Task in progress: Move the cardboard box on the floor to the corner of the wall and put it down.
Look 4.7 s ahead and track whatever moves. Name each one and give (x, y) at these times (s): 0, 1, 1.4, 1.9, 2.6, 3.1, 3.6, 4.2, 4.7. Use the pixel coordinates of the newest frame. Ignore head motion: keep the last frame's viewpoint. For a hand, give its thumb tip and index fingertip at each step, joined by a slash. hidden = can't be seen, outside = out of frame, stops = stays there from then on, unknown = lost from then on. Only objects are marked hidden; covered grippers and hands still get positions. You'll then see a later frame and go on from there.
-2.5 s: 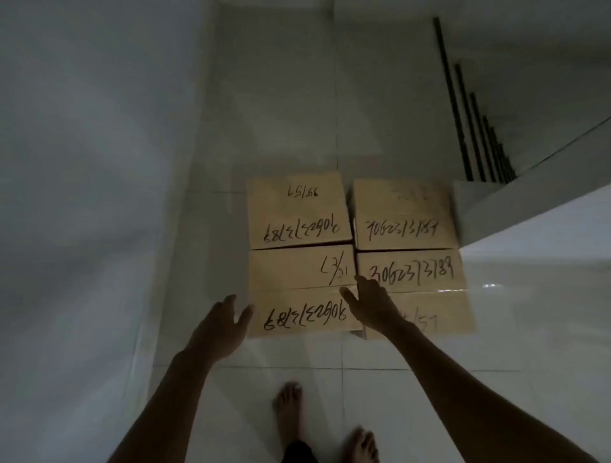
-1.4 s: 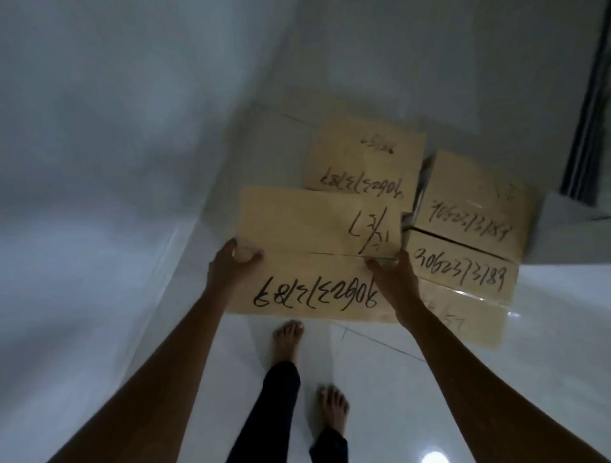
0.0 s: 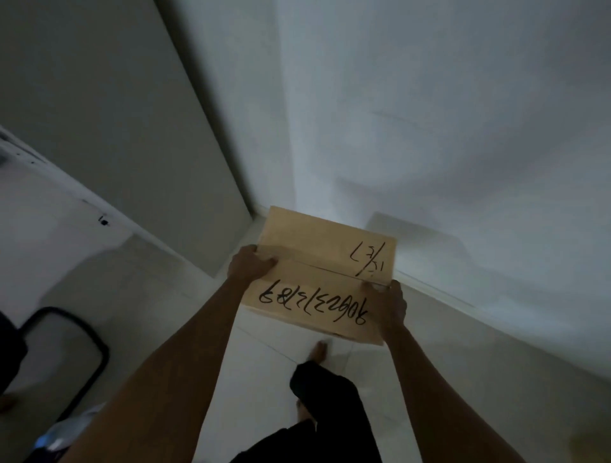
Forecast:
cardboard box marked 15/57: (322, 274) (277, 250) (274, 238) (270, 233) (260, 226) stops
left hand: (277, 255)/(254, 248) (257, 238)/(246, 231) (255, 233)/(247, 218) (255, 233)/(250, 220) (337, 228)/(347, 210) (584, 397)/(606, 377) outside outside outside
right hand: (365, 279)/(379, 281) (287, 250)/(298, 251) (284, 239)/(295, 241) (281, 235)/(293, 238) (372, 275)/(395, 282) outside outside outside outside

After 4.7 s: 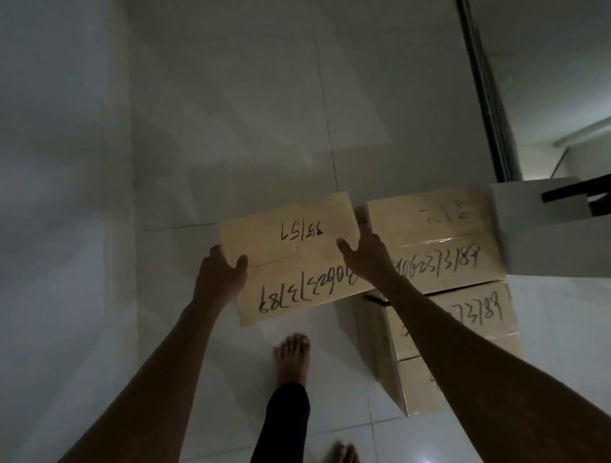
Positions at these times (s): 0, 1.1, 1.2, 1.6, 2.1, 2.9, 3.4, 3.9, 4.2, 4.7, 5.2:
cardboard box marked 35/57: (294, 258) hidden hidden hidden hidden outside outside outside stops

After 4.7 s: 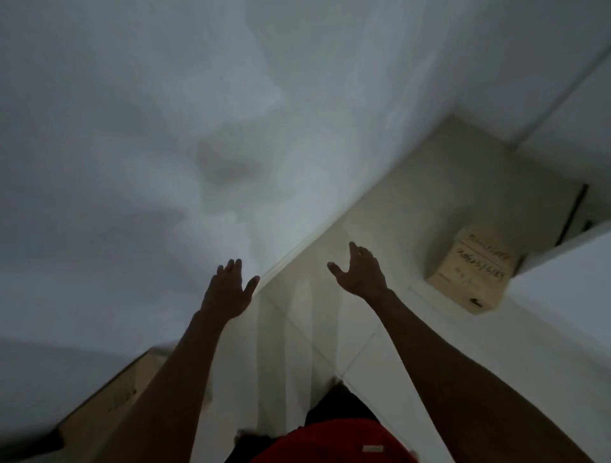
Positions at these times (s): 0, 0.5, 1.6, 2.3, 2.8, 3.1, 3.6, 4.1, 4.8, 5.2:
cardboard box marked 44/57: (470, 277) (470, 277) (470, 277) (478, 245) (459, 199) (393, 223) (283, 297) (232, 336) (222, 346) (216, 346)
left hand: (263, 273)/(244, 257) (416, 218)/(400, 203) (467, 240)/(458, 234) (472, 219)/(462, 216) (447, 189)/(429, 187) (384, 228)/(362, 232) (262, 327)/(236, 333) (210, 351)/(188, 360) (211, 376)/(193, 364) (226, 356)/(202, 348)
right hand: (334, 260)/(359, 241) (471, 238)/(493, 239) (498, 264)/(506, 269) (508, 243)/(524, 247) (499, 193)/(512, 183) (435, 206)/(439, 189) (312, 273)/(313, 251) (249, 319)/(252, 299) (231, 340)/(240, 321) (244, 319)/(253, 297)

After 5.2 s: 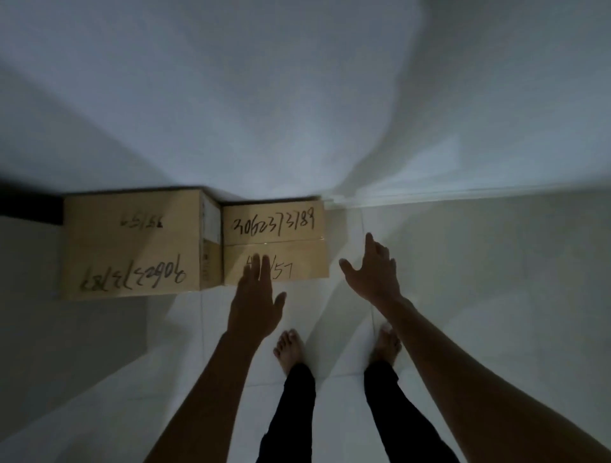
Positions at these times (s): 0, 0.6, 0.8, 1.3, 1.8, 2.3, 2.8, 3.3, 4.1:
cardboard box marked 21/57: outside outside outside outside outside outside outside outside (346, 237)
left hand: (291, 295)/(266, 253) outside outside outside outside outside outside outside (308, 278)/(276, 266)
right hand: (348, 259)/(379, 234) outside outside outside outside outside outside outside (428, 235)/(423, 213)

